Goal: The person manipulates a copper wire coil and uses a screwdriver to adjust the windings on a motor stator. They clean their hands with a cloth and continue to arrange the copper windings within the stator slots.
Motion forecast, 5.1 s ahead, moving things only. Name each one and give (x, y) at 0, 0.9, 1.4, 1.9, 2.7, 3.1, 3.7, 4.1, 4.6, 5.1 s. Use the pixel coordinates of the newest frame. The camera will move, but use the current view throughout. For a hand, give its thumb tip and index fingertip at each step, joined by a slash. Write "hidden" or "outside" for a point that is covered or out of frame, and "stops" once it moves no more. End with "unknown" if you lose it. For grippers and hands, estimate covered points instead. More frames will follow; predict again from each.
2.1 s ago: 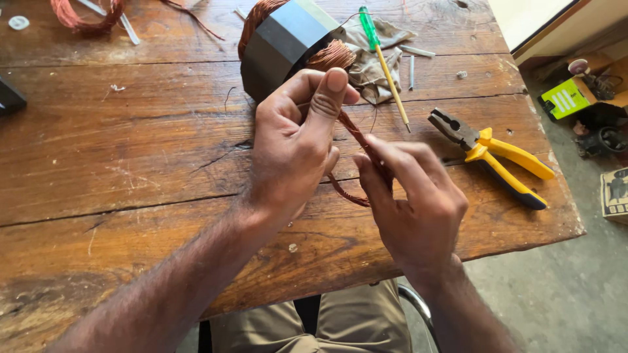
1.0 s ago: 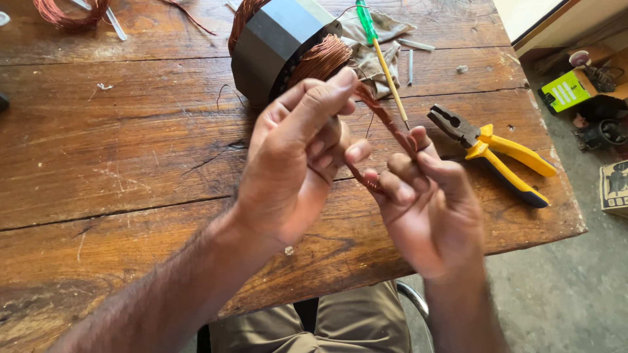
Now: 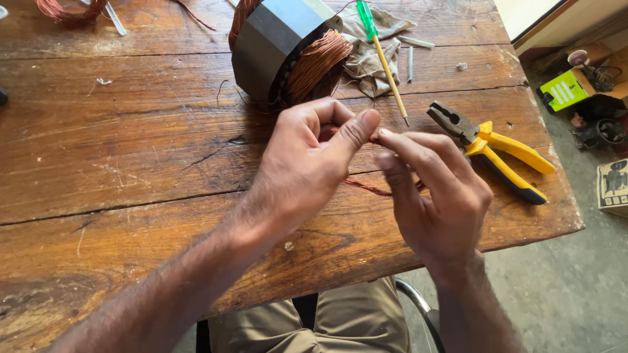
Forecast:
small oval copper wire coil: (376, 163) (377, 165) (378, 167) (372, 167) (375, 168) (304, 102) (217, 20) (201, 15) (199, 35) (199, 35)
beige cloth rag: (376, 49) (376, 49) (376, 49) (376, 49) (376, 49) (376, 49) (376, 49) (376, 49) (465, 55) (340, 103)
left hand: (369, 118)/(368, 143) (400, 142)/(385, 139) (383, 132)/(375, 134) (385, 130)/(380, 136) (389, 139)/(382, 144) outside (196, 11)/outside outside (399, 103)/(394, 41) (319, 57)/(376, 51)
right hand: (386, 160)/(393, 141) (389, 163)/(371, 152) (391, 152)/(395, 135) (390, 149)/(395, 145) (398, 152)/(390, 149) (501, 97)/(480, 90) (376, 56)/(377, 43) (378, 73)/(384, 61) (502, 87)/(487, 67) (351, 114)/(354, 74)

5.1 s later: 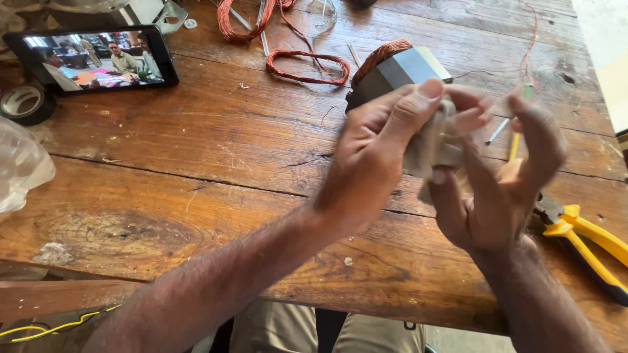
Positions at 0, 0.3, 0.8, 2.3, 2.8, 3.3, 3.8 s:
beige cloth rag: (437, 142) (479, 104) (458, 136) (465, 150) (513, 135) (554, 114) (407, 195)
left hand: (428, 102)/(475, 109) (441, 113)/(490, 115) (441, 117)/(462, 139) (448, 119)/(476, 169) (472, 161)/(487, 148) (384, 98)/(488, 122) (463, 216)/(473, 190)
right hand: (435, 157)/(447, 124) (490, 129)/(488, 93) (442, 156)/(448, 139) (438, 187)/(452, 168) (476, 153)/(502, 128) (555, 133)/(564, 99) (414, 187)/(411, 174)

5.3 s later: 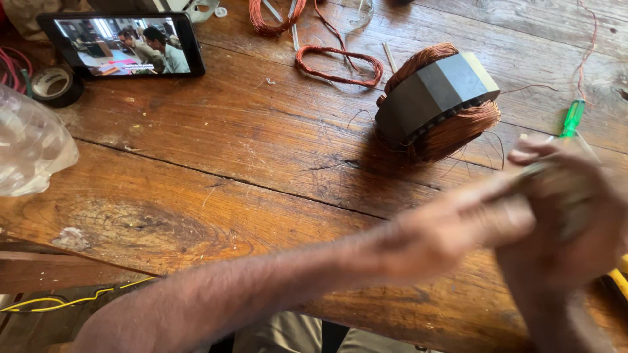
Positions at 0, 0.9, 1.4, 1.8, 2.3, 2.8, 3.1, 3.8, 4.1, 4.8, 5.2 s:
beige cloth rag: (554, 196) (400, 68) (365, 95) (352, 89) stops
left hand: (528, 207)/(548, 177) (370, 67)/(383, 40) (388, 92)/(377, 74) (451, 159)/(451, 94) (437, 166)/(461, 105) (435, 164)/(459, 100) (440, 171)/(456, 112) (434, 164)/(435, 97) (433, 167)/(438, 96) (429, 161)/(441, 92) (435, 168)/(450, 87)
right hand: (550, 167)/(576, 130) outside (615, 163)/outside (498, 165)/(501, 174) (543, 150)/(544, 158) (560, 129)/(550, 127) (540, 142)/(523, 150) (546, 157)/(537, 129) (555, 149)/(524, 145) (495, 101)/(484, 108) (520, 98)/(513, 96)

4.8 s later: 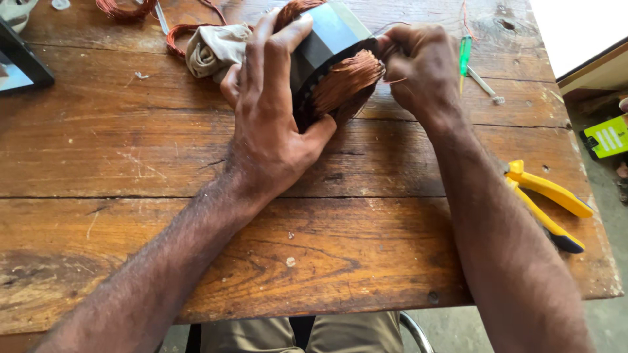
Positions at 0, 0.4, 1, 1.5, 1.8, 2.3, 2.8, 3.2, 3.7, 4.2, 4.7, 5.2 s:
motor stator with copper windings: (331, 61) (330, 63) (331, 58) (334, 65) (331, 64) (326, 66) (325, 73) (325, 72) (337, 84) (341, 70) (337, 62) (339, 63)
left hand: (327, 115)/(300, 32) (332, 121)/(305, 23) (336, 105)/(311, 55) (335, 106)/(310, 57) (335, 103)/(306, 61) (328, 105)/(299, 62) (343, 120)/(278, 38) (344, 106)/(290, 28) (379, 115)/(327, 79) (363, 112)/(335, 46) (325, 140)/(318, 104) (322, 143)/(314, 103)
right hand: (383, 41)/(375, 51) (403, 32)/(397, 32) (354, 121)/(374, 109) (389, 101)/(389, 95) (416, 83)/(414, 85) (446, 69)/(441, 74) (440, 73)/(441, 58) (442, 69)/(439, 55) (457, 69)/(455, 51) (456, 74)/(461, 68) (348, 132)/(345, 100) (348, 129)/(346, 100)

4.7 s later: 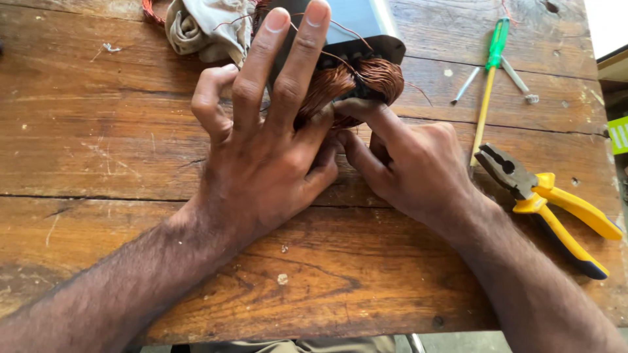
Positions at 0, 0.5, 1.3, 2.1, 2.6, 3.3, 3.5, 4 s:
motor stator with copper windings: (339, 54) (341, 55) (337, 56) (319, 76) (319, 76) (330, 78) stops
green-handled screwdriver with yellow shaft: (489, 83) (489, 83) (489, 83) (489, 83) (562, 69) (542, 272) (537, 252) (519, 248)
left hand: (318, 150)/(312, 107) (315, 152)/(307, 105) (317, 151)/(327, 121) (239, 73)/(238, 51) (209, 51)/(206, 40) (262, 19)/(251, 16) (261, 25)/(250, 21) (269, 35)/(254, 27)
right hand: (346, 142)/(344, 103) (347, 137)/(346, 103) (434, 119)/(436, 105) (472, 90)/(507, 48) (620, 35)/(603, 45) (532, 231)/(516, 182) (511, 213)/(507, 170) (483, 199)/(491, 169)

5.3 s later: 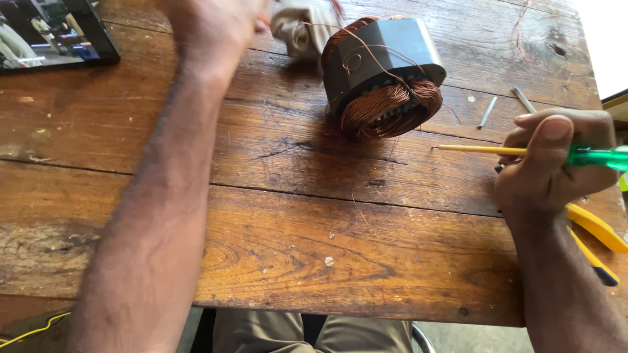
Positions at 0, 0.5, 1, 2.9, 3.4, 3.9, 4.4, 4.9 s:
motor stator with copper windings: (382, 76) (382, 76) (382, 76) hidden (396, 90) stops
green-handled screwdriver with yellow shaft: (545, 153) (547, 159) (578, 161) (441, 215) (448, 222) (452, 219) (450, 211) (447, 212)
right hand: (556, 129)/(535, 132) (555, 133)/(536, 137) (571, 148)/(550, 136) (422, 175)/(414, 165) (415, 175)/(404, 169) (415, 176)/(410, 165) (420, 167)/(413, 156) (432, 170)/(411, 148)

